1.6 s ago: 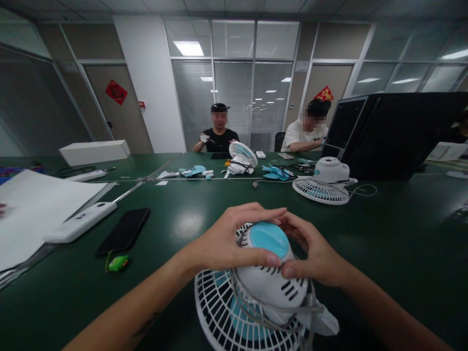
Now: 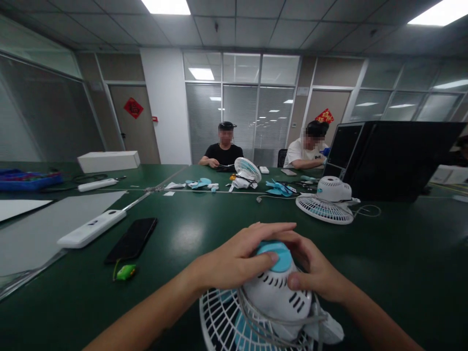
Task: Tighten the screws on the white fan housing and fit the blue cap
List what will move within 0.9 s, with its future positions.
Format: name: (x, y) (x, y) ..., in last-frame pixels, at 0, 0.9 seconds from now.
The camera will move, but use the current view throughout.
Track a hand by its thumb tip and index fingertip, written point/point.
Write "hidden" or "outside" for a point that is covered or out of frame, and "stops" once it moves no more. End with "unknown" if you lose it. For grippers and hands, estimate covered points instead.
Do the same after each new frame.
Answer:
left hand: (282, 258)/(299, 225) (290, 270)/(295, 232)

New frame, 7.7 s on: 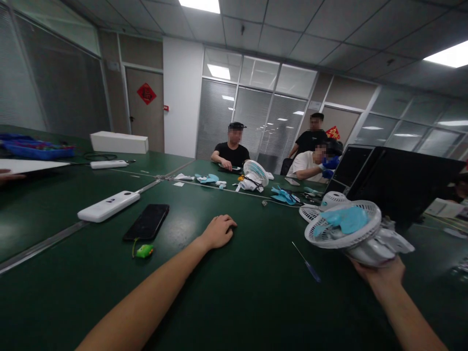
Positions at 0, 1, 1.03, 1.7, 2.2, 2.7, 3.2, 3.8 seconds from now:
white desk fan: (355, 234) (281, 286) (275, 288) (261, 295) stops
left hand: (236, 232)/(237, 226) (237, 228)/(237, 222) (236, 228)/(236, 222) (240, 218)/(247, 216) (283, 227)/(292, 226) (291, 235)/(295, 234) (286, 236)/(285, 238) (285, 237)/(294, 239)
right hand: (387, 241)/(369, 222) (298, 235)/(298, 199) (291, 240)/(290, 202) (326, 240)/(319, 229) (375, 276)/(371, 280) (338, 231)/(333, 229) (286, 230)/(281, 235) (289, 263)/(287, 271)

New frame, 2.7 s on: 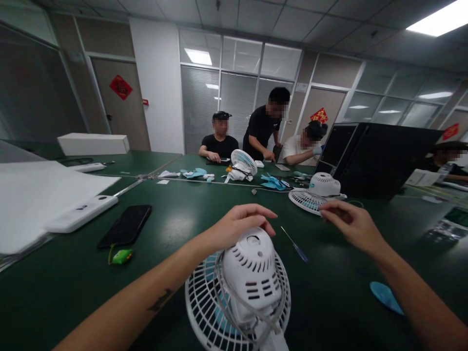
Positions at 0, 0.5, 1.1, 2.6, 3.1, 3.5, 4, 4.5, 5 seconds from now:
purple-handled screwdriver: (295, 246) (295, 246) (295, 246) (295, 246) (287, 237) (287, 210) (281, 199) (278, 214) (276, 214)
left hand: (269, 222)/(276, 220) (265, 223)/(265, 226) (264, 224)/(273, 226) (267, 224)/(274, 227) (266, 225)/(274, 227) (278, 256)/(282, 238) (275, 287)/(277, 247) stops
right hand: (320, 212)/(316, 210) (260, 218)/(251, 225) (265, 252)/(262, 260) (297, 229)/(300, 234) (292, 238)/(295, 242) (293, 207)/(298, 200) (295, 165)/(291, 155) (280, 191)/(278, 174) (280, 192)/(279, 175)

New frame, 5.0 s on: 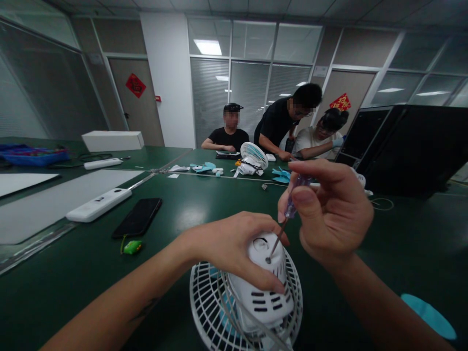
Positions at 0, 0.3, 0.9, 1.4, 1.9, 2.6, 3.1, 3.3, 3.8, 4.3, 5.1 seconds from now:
purple-handled screwdriver: (287, 216) (289, 216) (291, 218) (280, 221) hidden hidden hidden hidden hidden hidden (310, 273)
left hand: (285, 297)/(289, 253) (288, 291)/(289, 255) (268, 264)/(290, 254) (269, 264)/(288, 254) (279, 269)/(291, 279) (277, 270)/(280, 275) (277, 268)/(270, 262) (276, 266)/(269, 261) (273, 268)/(267, 265) (273, 265)/(267, 263) (275, 268)/(280, 252)
right hand: (293, 187)/(291, 166) (294, 190)/(290, 166) (299, 187)/(300, 166) (287, 203)/(271, 172) (292, 197)/(270, 182) (278, 211)/(280, 184) (286, 207)/(276, 178) (284, 203)/(275, 177) (280, 213)/(273, 173) (281, 206)/(266, 161) (294, 244)/(295, 240)

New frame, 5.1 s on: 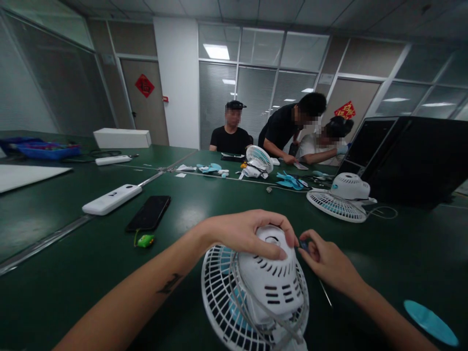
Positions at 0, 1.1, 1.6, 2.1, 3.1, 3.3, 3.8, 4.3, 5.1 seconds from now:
white desk fan: (259, 286) (256, 288) (252, 286) (258, 287) (268, 284) stops
round blue cap: (430, 324) hidden hidden (331, 234) hidden (328, 237) (325, 234) (316, 234) (302, 237)
purple-handled screwdriver: (316, 273) (328, 263) stops
left hand: (289, 262)/(292, 249) (286, 262)/(288, 258) (286, 261)/(284, 257) (290, 230)/(295, 229) (293, 260)/(276, 232) (292, 268)/(277, 234) (291, 261)/(272, 239) (297, 263)/(286, 236) (292, 268)/(301, 236)

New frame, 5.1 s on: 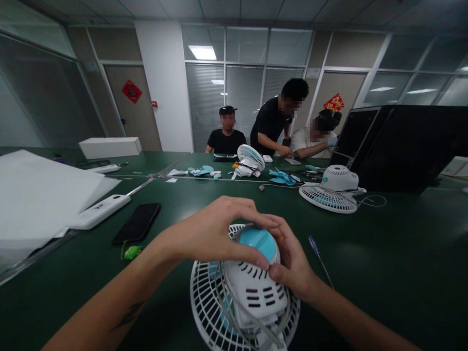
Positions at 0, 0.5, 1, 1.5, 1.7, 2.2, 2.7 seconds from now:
white desk fan: (249, 287) (246, 287) (247, 287) (247, 284) (245, 281) (245, 275) (233, 277)
left hand: (272, 270)/(282, 236) (254, 245)/(284, 239) (264, 249)/(282, 237) (264, 242)/(287, 255) (264, 241)/(286, 256) (266, 219)/(279, 228) (236, 202)/(234, 212)
right hand: (271, 273)/(261, 220) (270, 274)/(261, 219) (273, 269)/(261, 220) (271, 271)/(261, 218) (272, 269)/(261, 219) (271, 258)/(260, 216) (223, 315)/(220, 232)

